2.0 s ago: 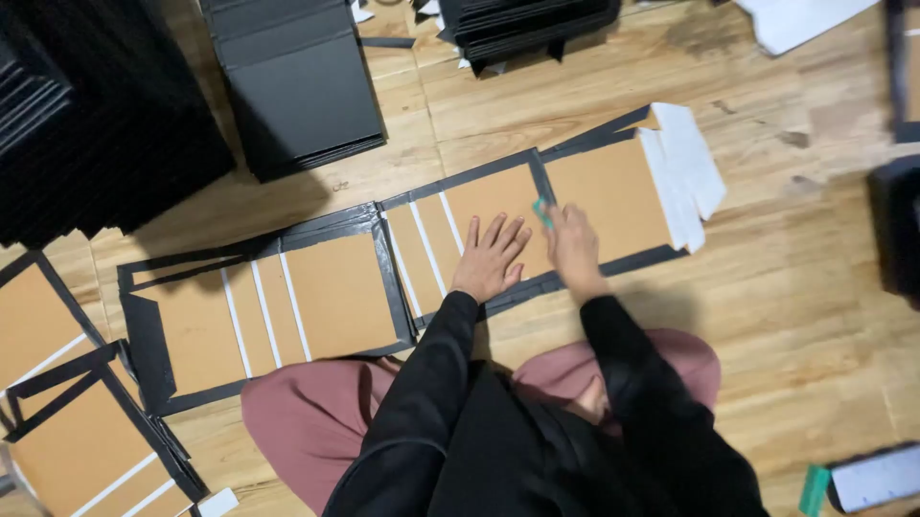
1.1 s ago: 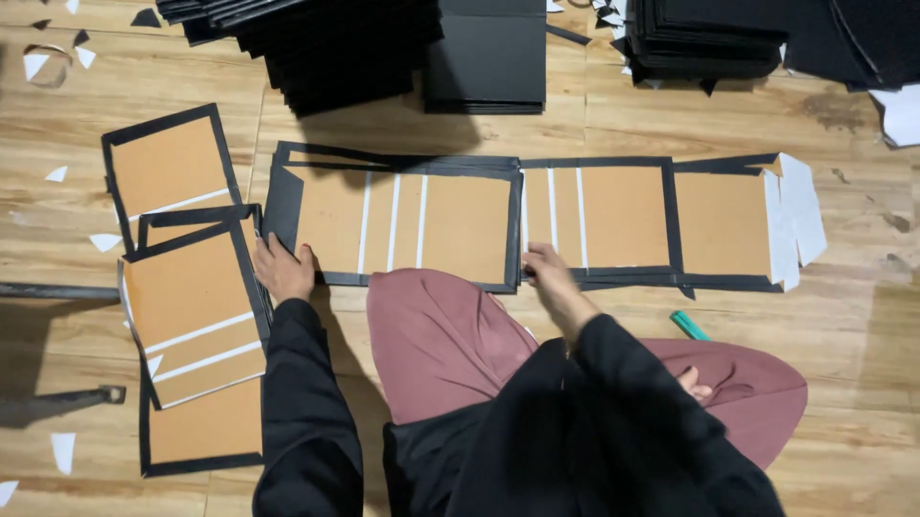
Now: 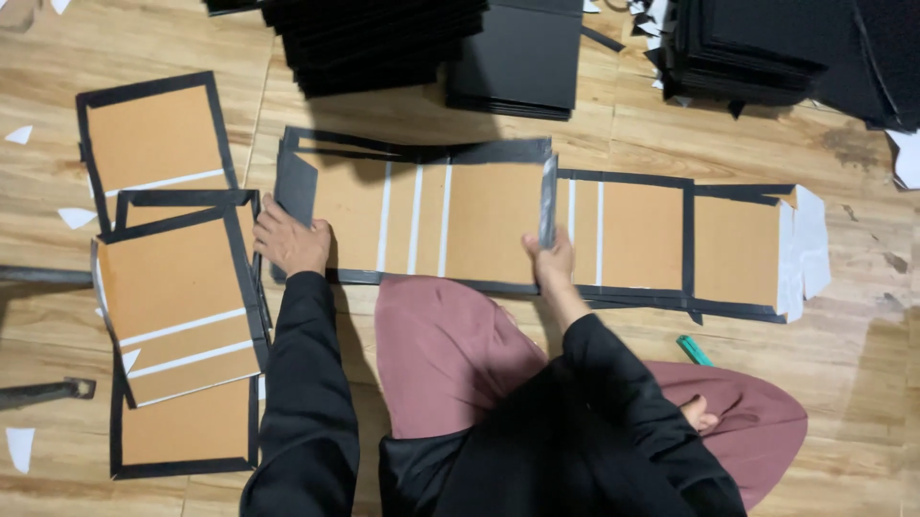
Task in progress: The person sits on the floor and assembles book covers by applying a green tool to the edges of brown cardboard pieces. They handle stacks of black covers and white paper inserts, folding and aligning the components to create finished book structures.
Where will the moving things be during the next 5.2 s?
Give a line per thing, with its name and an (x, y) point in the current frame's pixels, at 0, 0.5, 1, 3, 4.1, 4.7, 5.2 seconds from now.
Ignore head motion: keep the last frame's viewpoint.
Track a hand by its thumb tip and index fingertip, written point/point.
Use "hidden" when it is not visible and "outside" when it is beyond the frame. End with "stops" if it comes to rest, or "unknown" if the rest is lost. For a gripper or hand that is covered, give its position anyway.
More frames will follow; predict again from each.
green plastic folding tool: (694, 350) (694, 350) (694, 350) (694, 350) (694, 350) (695, 342) (784, 217)
stack of black-edged cardboard covers: (417, 213) (561, 234) (565, 233) (420, 203) stops
black-edged cardboard cover with white flap: (737, 254) (737, 254) (737, 254) (647, 241) (632, 225) (609, 233) (609, 233)
left hand: (316, 225)/(266, 200) (463, 213)/(432, 206) (467, 197)/(436, 196) (370, 176)/(325, 156) (765, 272)/(781, 270) (718, 281)/(749, 265) (719, 272)/(740, 261)
right hand: (524, 234)/(545, 229) (677, 248)/(689, 251) (688, 235)/(702, 248) (754, 303)/(757, 300) (720, 297)/(744, 288) (695, 355)/(705, 331) (759, 228)/(776, 218)

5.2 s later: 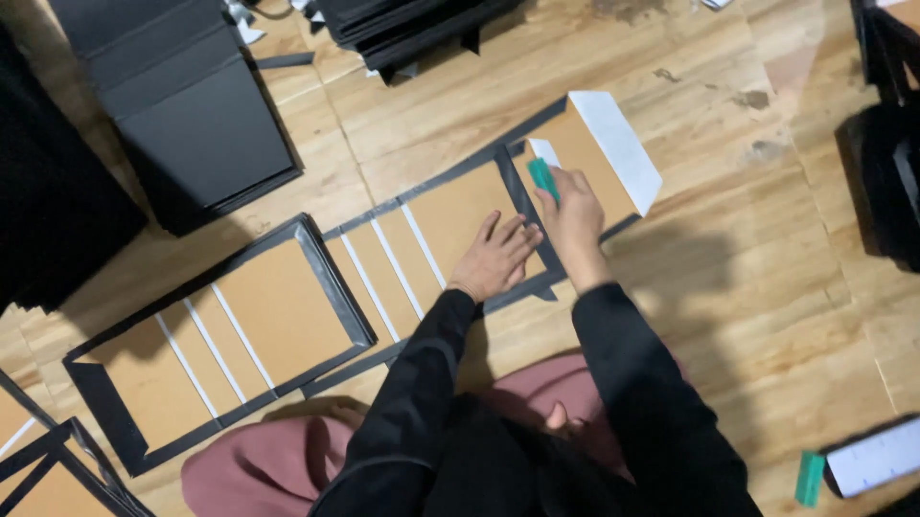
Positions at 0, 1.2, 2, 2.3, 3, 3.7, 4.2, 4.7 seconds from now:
green plastic folding tool: (543, 178) (537, 222) (515, 157) (528, 245) (674, 322) stops
black-edged cardboard cover with white flap: (424, 251) (424, 251) (424, 251) (424, 251) (415, 270) (581, 310) (218, 338) (222, 354)
left hand: (524, 262)/(540, 236) (515, 259)/(523, 239) (512, 258)/(523, 232) (507, 255)/(513, 230) (446, 380)/(430, 334) (435, 361)/(445, 343) (180, 431)/(181, 416) (280, 425)/(274, 411)
right hand: (536, 195)/(548, 173) (535, 235)/(541, 217) (511, 180)/(514, 147) (529, 258)/(526, 234) (540, 248)/(562, 246) (814, 423)/(852, 388) (437, 359)/(460, 300) (527, 286)/(524, 279)

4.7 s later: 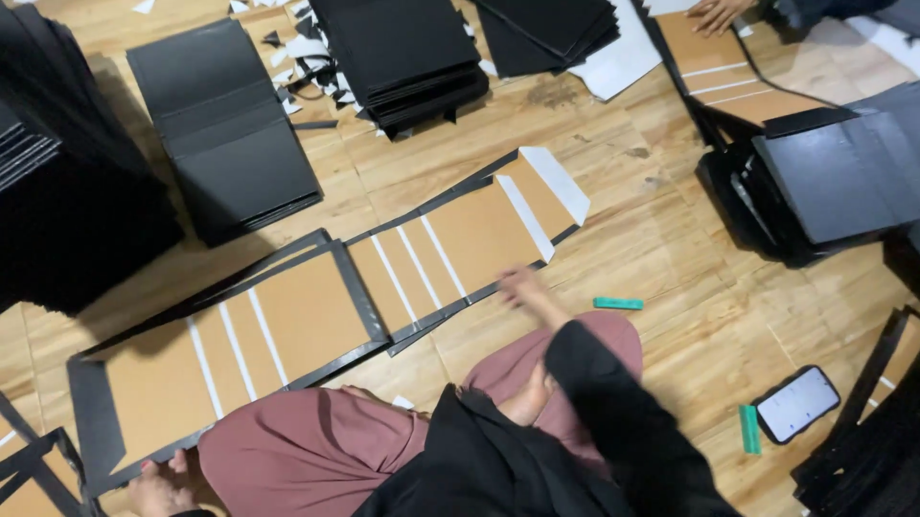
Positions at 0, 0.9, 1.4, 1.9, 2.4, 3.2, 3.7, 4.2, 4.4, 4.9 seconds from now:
green plastic folding tool: (618, 303) (618, 303) (618, 303) (618, 303) (605, 305) (493, 213) (523, 289) (493, 198) (481, 199) (531, 297)
black-edged cardboard cover with white flap: (230, 359) (208, 367) stops
black-edged cardboard cover with white flap: (431, 261) (442, 237) (426, 257) (418, 251) (415, 274) stops
left hand: (277, 434)/(268, 427) (459, 303)/(451, 269) (468, 277)/(474, 237) (496, 275)/(532, 233) (498, 265)/(515, 236) (494, 257)/(503, 240) (494, 259)/(501, 243) (493, 263)/(500, 246) (491, 264)/(499, 247) (466, 292)/(470, 268)
right hand: (502, 280)/(500, 276) (541, 259)/(544, 255) (520, 274)/(532, 255) (517, 277)/(522, 256) (612, 309)/(601, 293) (489, 215)/(493, 203) (519, 286)/(528, 282) (487, 204)/(493, 192) (483, 207)/(484, 193) (539, 309)/(539, 287)

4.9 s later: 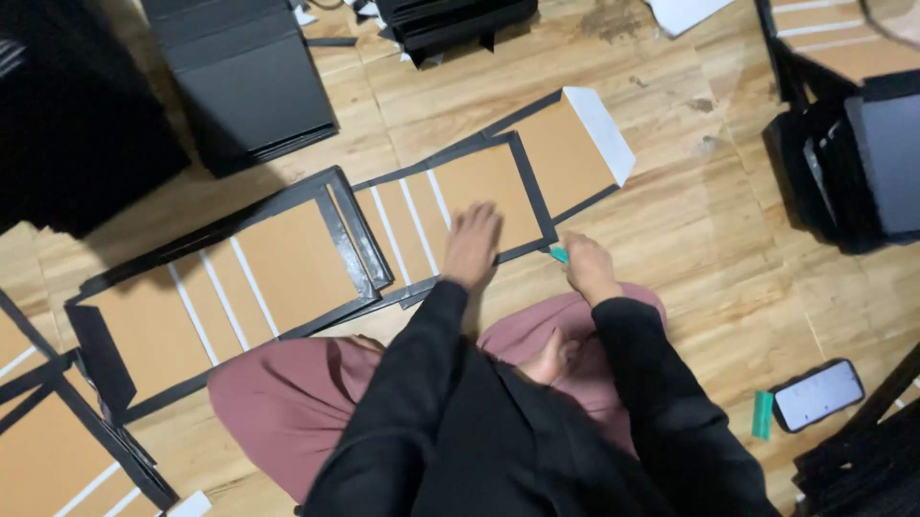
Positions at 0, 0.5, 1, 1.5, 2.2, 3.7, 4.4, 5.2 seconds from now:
green plastic folding tool: (559, 254) hidden hidden hidden (584, 275) hidden (579, 208) (541, 216)
black-edged cardboard cover with white flap: (438, 223) (427, 216) (515, 223) (348, 195) (182, 304) stops
black-edged cardboard cover with white flap: (568, 155) (568, 155) (568, 155) (568, 155) (568, 155) (439, 217) stops
left hand: (491, 245)/(500, 220) (426, 298)/(433, 297) (463, 284)/(468, 284) (275, 315)/(282, 313) (502, 265)/(497, 230) (556, 212)/(576, 200) (530, 241)/(542, 203) (522, 230)/(524, 219)
right hand: (566, 269)/(570, 246) (544, 226)/(557, 231) (655, 267)/(676, 245) (535, 260)/(546, 240) (607, 213)/(600, 210) (549, 240)/(560, 213) (580, 220)/(579, 204) (548, 224)/(546, 207)

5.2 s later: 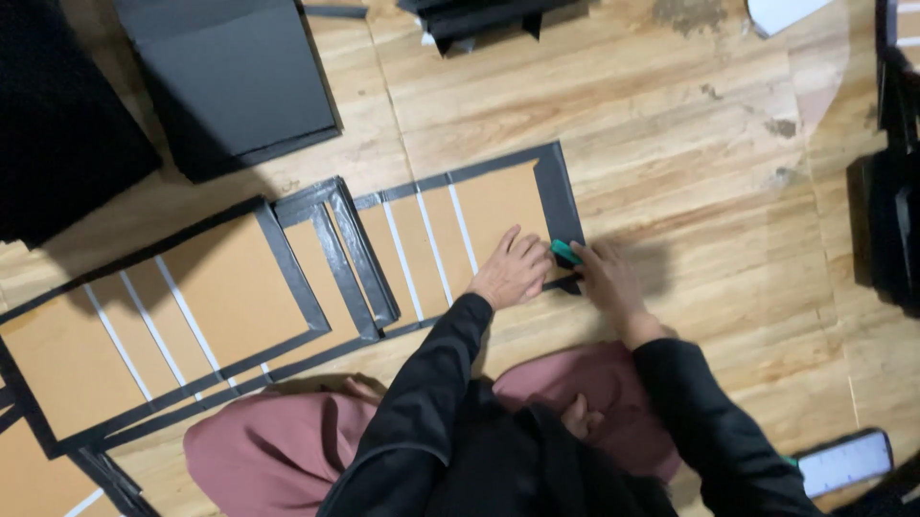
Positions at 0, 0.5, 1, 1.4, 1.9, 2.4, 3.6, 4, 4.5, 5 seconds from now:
green plastic folding tool: (566, 253) (562, 247) (589, 332) stops
stack of black-edged cardboard covers: (369, 251) (369, 251) (369, 251) (369, 251) (369, 251) hidden (188, 315) (343, 294) (395, 284) (400, 251)
black-edged cardboard cover with white flap: (158, 323) (158, 323) (158, 323) (151, 335) (104, 393) (104, 393) outside hidden hidden hidden
black-edged cardboard cover with white flap: (448, 241) (448, 241) (449, 236) (441, 263) (394, 320) (194, 258) (204, 289) (348, 281) (394, 275) (402, 266)
left hand: (545, 278)/(549, 262) (547, 279)/(550, 249) (354, 313)/(319, 282) (295, 340)/(259, 317) (229, 373)/(255, 364) outside (168, 384)/(162, 393) (138, 336)/(121, 341) (251, 289)/(213, 294) (207, 358)/(183, 329)
right hand: (574, 264)/(574, 244) (573, 258)/(571, 243) (578, 259)/(588, 249) (539, 273)/(557, 246) (565, 376)/(580, 278) unknown

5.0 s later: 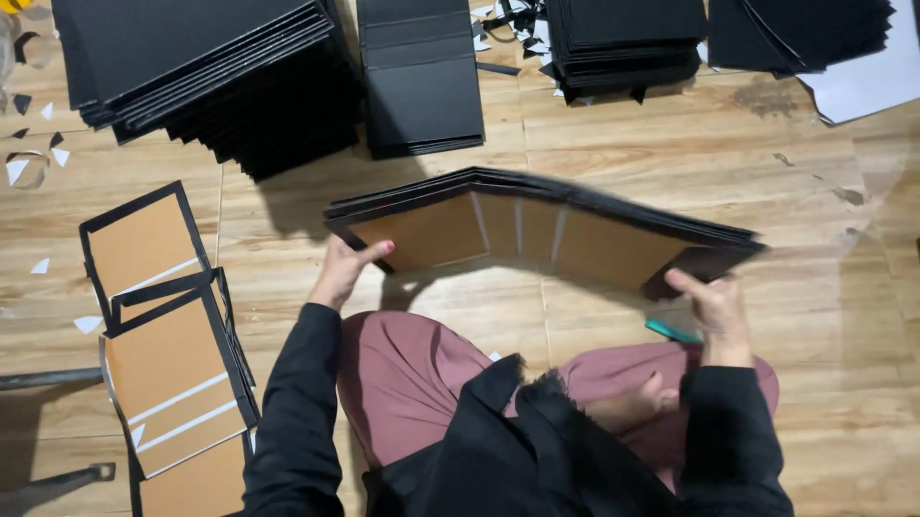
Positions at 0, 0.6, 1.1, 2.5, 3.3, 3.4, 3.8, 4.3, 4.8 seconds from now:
stack of black-edged cardboard covers: (529, 223) (547, 243) (572, 247) (570, 134) (435, 58) (432, 51) (419, 41) (427, 35) (404, 12)
black-edged cardboard cover with white flap: (529, 233) (546, 256) (568, 248) (519, 195) hidden hidden hidden hidden hidden
left hand: (396, 249)/(383, 228) (422, 205)/(389, 183) (573, 250)/(532, 244) (451, 86)/(452, 90) (408, 178)/(399, 156) (398, 178)/(377, 164) (385, 145)/(368, 155) (403, 137)/(382, 146) (157, 179)/(175, 189)
right hand: (659, 280)/(686, 251) (658, 299)/(683, 281) (600, 368)/(639, 356) (660, 34)/(660, 56) (486, 86)/(494, 70) (481, 80)/(490, 64) (464, 82)/(477, 68) (475, 95)/(491, 76) (413, 51)/(403, 56)

